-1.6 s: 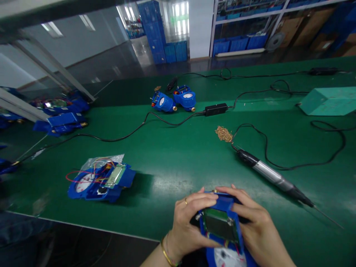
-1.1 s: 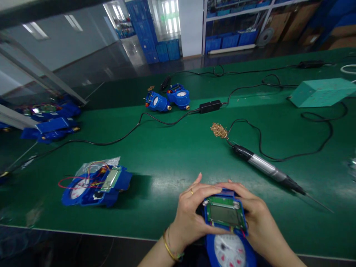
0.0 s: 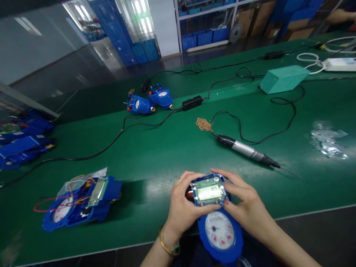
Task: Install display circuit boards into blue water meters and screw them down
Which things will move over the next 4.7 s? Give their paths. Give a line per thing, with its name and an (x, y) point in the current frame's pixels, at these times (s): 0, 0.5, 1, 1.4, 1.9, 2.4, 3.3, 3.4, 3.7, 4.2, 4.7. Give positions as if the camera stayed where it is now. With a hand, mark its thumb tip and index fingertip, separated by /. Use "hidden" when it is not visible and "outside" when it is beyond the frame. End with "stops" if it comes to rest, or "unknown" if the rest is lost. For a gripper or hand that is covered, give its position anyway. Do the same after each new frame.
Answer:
left hand: (222, 205)/(207, 179) (224, 205)/(210, 179) (223, 205)/(209, 180) (222, 206)/(208, 180) (221, 205)/(207, 180) (226, 206)/(210, 179) (226, 207)/(208, 179) (226, 207)/(209, 178) (225, 207)/(209, 179) (224, 206)/(208, 179) (218, 214)/(210, 177)
right hand: (222, 196)/(211, 192) (240, 194)/(235, 187) (238, 198)/(240, 205) (236, 195)/(230, 197) (235, 196)/(227, 193) (234, 199)/(225, 191) (236, 194)/(230, 194) (234, 193)/(229, 194) (234, 193)/(229, 195) (237, 202)/(229, 198) (232, 203)/(227, 199)

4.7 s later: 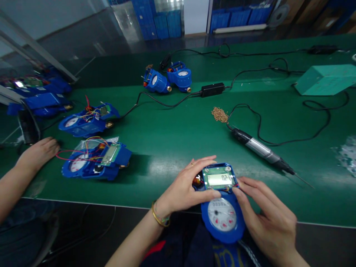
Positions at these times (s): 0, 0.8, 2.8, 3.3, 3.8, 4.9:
blue water meter: (221, 202) (221, 202) hidden hidden hidden (211, 168)
electric screwdriver: (261, 151) (261, 151) (261, 151) (261, 151) (263, 136) (268, 66)
display circuit board: (219, 179) (221, 181) hidden hidden hidden (216, 154)
right hand: (237, 191)/(233, 187) (235, 189)/(235, 165) (207, 119)/(209, 117) unknown

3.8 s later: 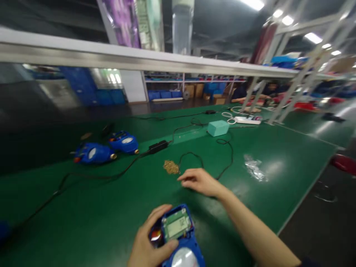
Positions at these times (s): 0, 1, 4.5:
blue water meter: hidden (178, 259) (172, 250)
electric screwdriver: (204, 182) (181, 156) (193, 151)
right hand: (185, 184)/(179, 186) (179, 150)/(181, 140) (200, 142)/(204, 137)

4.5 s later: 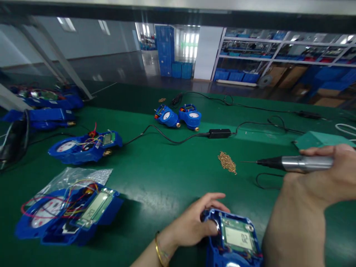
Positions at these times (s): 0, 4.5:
blue water meter: (233, 248) outside
left hand: (225, 235)/(227, 201) outside/(224, 214)

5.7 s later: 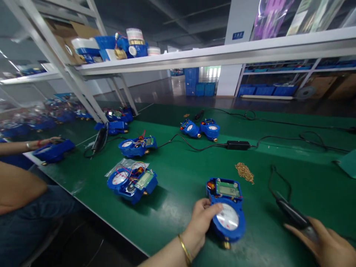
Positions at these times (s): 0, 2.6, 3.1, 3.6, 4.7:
blue water meter: (226, 209) (213, 152) stops
blue water meter: (132, 183) (132, 183) (146, 195) (237, 225) (260, 251)
display circuit board: (145, 180) (145, 180) (162, 185) (244, 190) (255, 201)
left hand: (221, 205)/(212, 202) (65, 164)/(84, 166) (128, 180)/(133, 183) (225, 247)/(216, 214) (234, 192)/(233, 196)

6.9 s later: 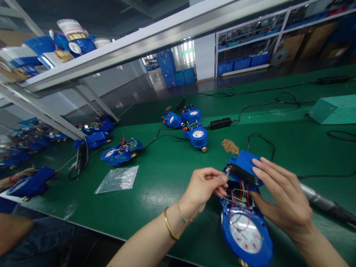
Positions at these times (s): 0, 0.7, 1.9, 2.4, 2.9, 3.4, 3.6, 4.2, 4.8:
display circuit board: (245, 171) (244, 174) (244, 175) (240, 173) (236, 175) (231, 173) (232, 175) (239, 181) (243, 179)
left hand: (234, 178)/(227, 182) (237, 181)/(226, 183) (235, 181)/(226, 185) (232, 176)/(226, 185) (231, 189)/(232, 154) (230, 188)/(225, 166) (233, 190)/(223, 167) (243, 199)/(234, 170) (246, 196)/(236, 168)
right hand: (251, 182)/(256, 169) (250, 184)/(257, 167) (251, 186)/(255, 166) (249, 185)/(251, 163) (248, 188)/(247, 163) (261, 209)/(250, 190) (234, 225)/(224, 210) (260, 219)/(248, 208) (260, 215)/(253, 205)

